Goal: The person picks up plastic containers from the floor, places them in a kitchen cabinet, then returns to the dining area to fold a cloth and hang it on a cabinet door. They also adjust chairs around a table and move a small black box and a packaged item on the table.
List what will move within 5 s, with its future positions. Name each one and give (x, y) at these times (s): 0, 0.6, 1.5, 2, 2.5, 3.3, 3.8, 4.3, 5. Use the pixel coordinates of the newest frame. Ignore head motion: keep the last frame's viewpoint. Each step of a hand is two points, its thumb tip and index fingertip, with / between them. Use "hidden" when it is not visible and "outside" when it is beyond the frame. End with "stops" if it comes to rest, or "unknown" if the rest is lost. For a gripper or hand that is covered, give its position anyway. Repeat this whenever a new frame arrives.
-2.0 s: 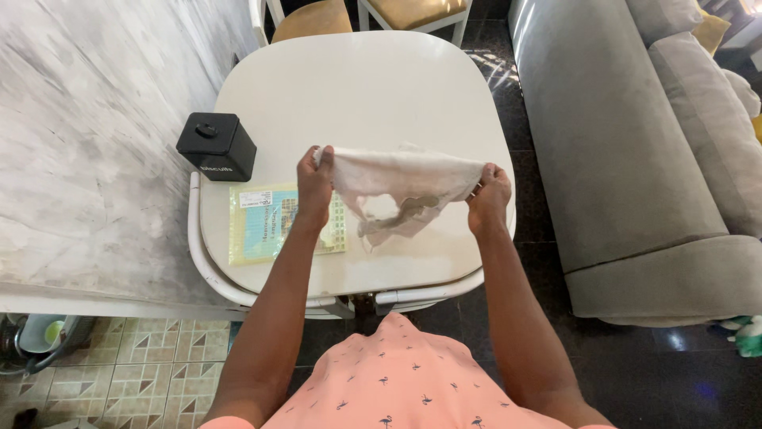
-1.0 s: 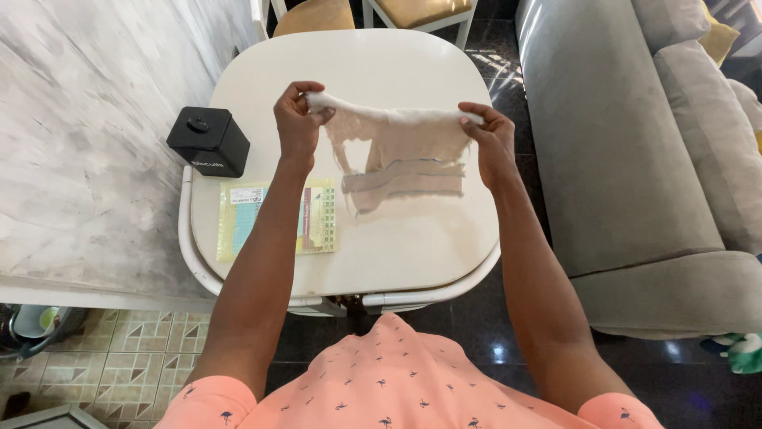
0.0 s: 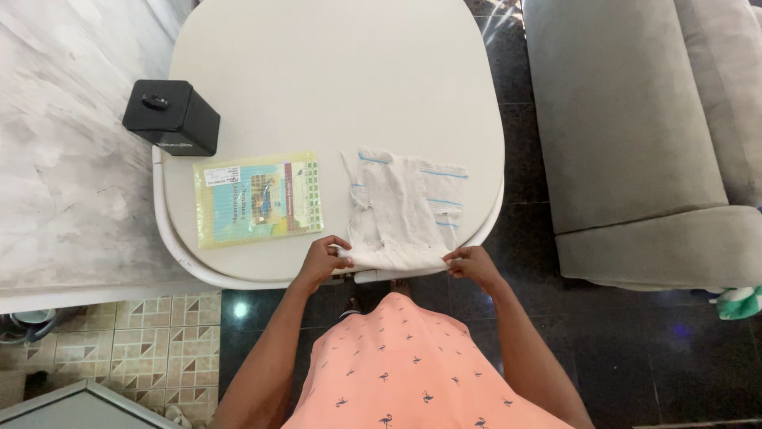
white cloth with blue stripes: (402, 212) (410, 175) (398, 189) (390, 182) (380, 214) (65, 413) outside hidden hidden
left hand: (351, 261)/(348, 250) (371, 156)/(362, 145) (391, 200)/(388, 201) (391, 189)/(382, 175) (382, 194)/(360, 158) (65, 406)/(52, 411) outside unknown
right hand: (449, 262)/(444, 259) (466, 168)/(469, 159) (416, 182)/(423, 177) (412, 198)/(426, 145) (380, 206)/(376, 202) (126, 370)/(120, 365) outside unknown

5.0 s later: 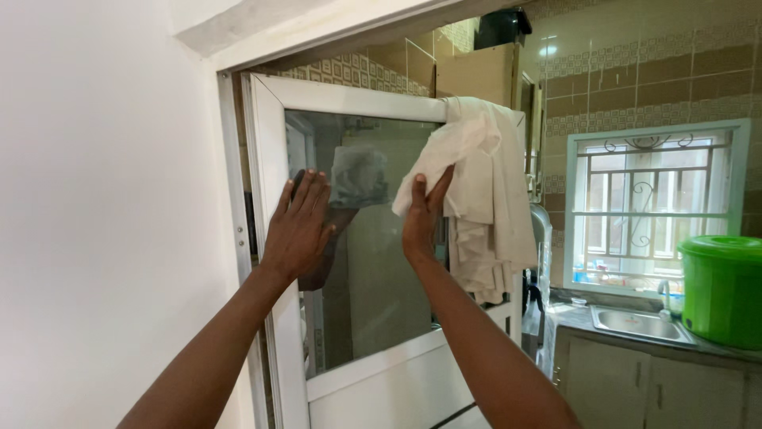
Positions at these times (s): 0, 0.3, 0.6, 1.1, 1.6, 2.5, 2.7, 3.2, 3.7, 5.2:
white cloth with blue stripes: (446, 153) (412, 95) (389, 75) (380, 93) (389, 107) hidden hidden hidden hidden hidden
left hand: (335, 226)/(326, 183) (325, 190)/(313, 145) (326, 191)/(313, 149) (325, 192)/(315, 153) (323, 210)/(317, 179) outside/(432, 415) outside outside unknown
right hand: (423, 174)/(453, 157) (395, 124)/(419, 101) (358, 89)/(377, 63) (389, 74)/(389, 66) (383, 154)/(405, 118) outside/(506, 428) outside outside unknown

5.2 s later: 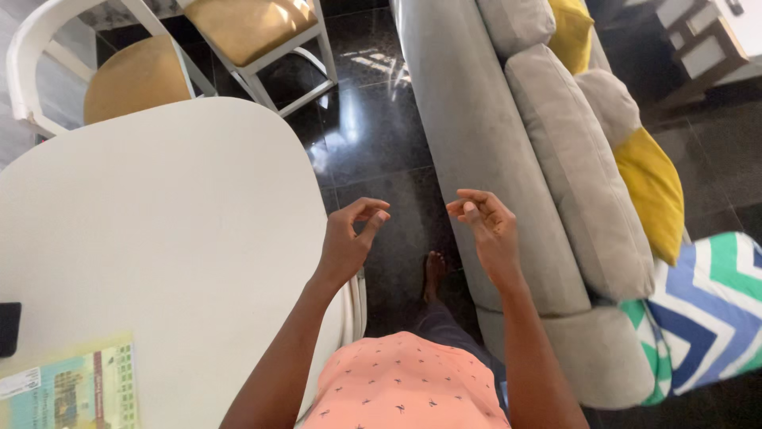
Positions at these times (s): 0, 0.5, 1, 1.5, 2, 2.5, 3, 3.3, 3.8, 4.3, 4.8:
white chair with tan seat: (252, 26) (252, 26) (252, 26) (252, 26) (252, 26) (252, 26) (247, 9) (255, 32) (260, 32) (277, 58) (281, 73)
left hand: (385, 214)/(388, 207) (403, 33)/(399, 33) outside outside outside outside outside outside outside (321, 18)/(321, 31) (317, 31)/(336, 42)
right hand: (465, 202)/(458, 193) outside outside outside outside outside outside outside outside outside outside

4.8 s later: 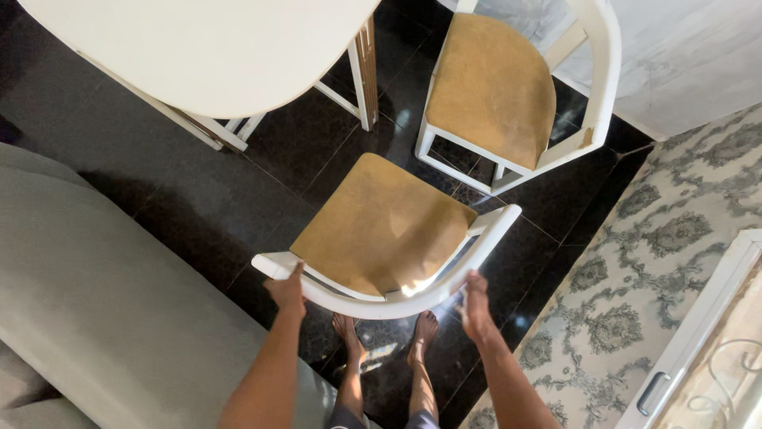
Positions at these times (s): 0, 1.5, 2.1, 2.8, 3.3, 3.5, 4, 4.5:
white chair with tan seat: (383, 229) (306, 172) (298, 161) (284, 169) (296, 159) (293, 148) stops
left hand: (302, 262)/(280, 272) (185, 163)/(201, 176) (154, 112)/(176, 132) (124, 83)/(160, 99) (138, 95)/(159, 107) (226, 175)/(225, 182) (357, 264)/(349, 257) (425, 179)/(414, 171)
right hand: (469, 271)/(479, 271) (367, 99)/(372, 109) (345, 66)/(351, 73) (333, 50)/(312, 38) (347, 55)/(339, 65) (355, 115)/(361, 123) (447, 210)/(438, 210) (588, 150)/(560, 145)

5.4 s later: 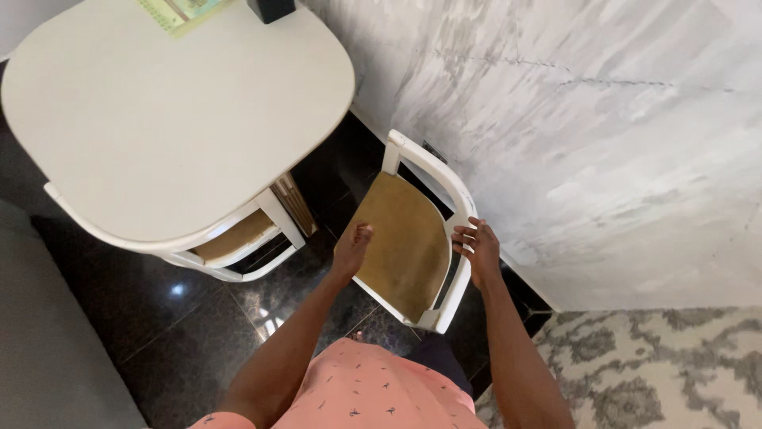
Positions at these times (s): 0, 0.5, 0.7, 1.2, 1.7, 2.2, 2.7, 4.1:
white chair with tan seat: (402, 244) (402, 244) (402, 244) (402, 243) (398, 229) (371, 199) (369, 190) (355, 177)
left hand: (371, 231)/(368, 227) (401, 274)/(390, 279) (423, 300)/(417, 313) (436, 302)/(439, 307) (400, 297)/(386, 298) (338, 249)/(335, 257) (340, 238)/(337, 246) (316, 212)/(326, 215)
right hand: (484, 222)/(469, 219) (497, 170)/(486, 176) (485, 168)/(478, 172) (461, 201)/(464, 195) (460, 202)/(466, 193) (425, 182)/(443, 168) (422, 172)/(437, 157) (403, 120)/(404, 118)

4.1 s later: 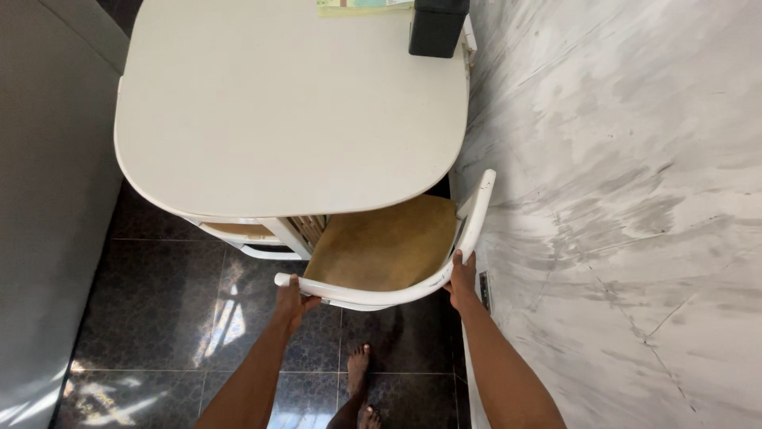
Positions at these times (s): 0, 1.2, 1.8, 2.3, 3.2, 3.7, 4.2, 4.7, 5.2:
white chair with tan seat: (387, 248) (397, 237) (402, 232) (404, 221) (421, 205) stops
left hand: (294, 274)/(306, 281) (338, 276)/(345, 277) (335, 271)/(335, 274) (322, 256)/(325, 258) (336, 219)/(335, 221) (326, 213)/(330, 216) (328, 214)/(330, 218) (329, 228)/(310, 219) (317, 185)/(304, 168)
right hand: (457, 253)/(466, 248) (479, 204)/(487, 199) (482, 196)/(488, 194) (476, 190)/(485, 185) (480, 150)/(479, 145) (475, 152)/(474, 149) (473, 152)/(476, 151) (466, 168)/(474, 168) (443, 115)/(462, 94)

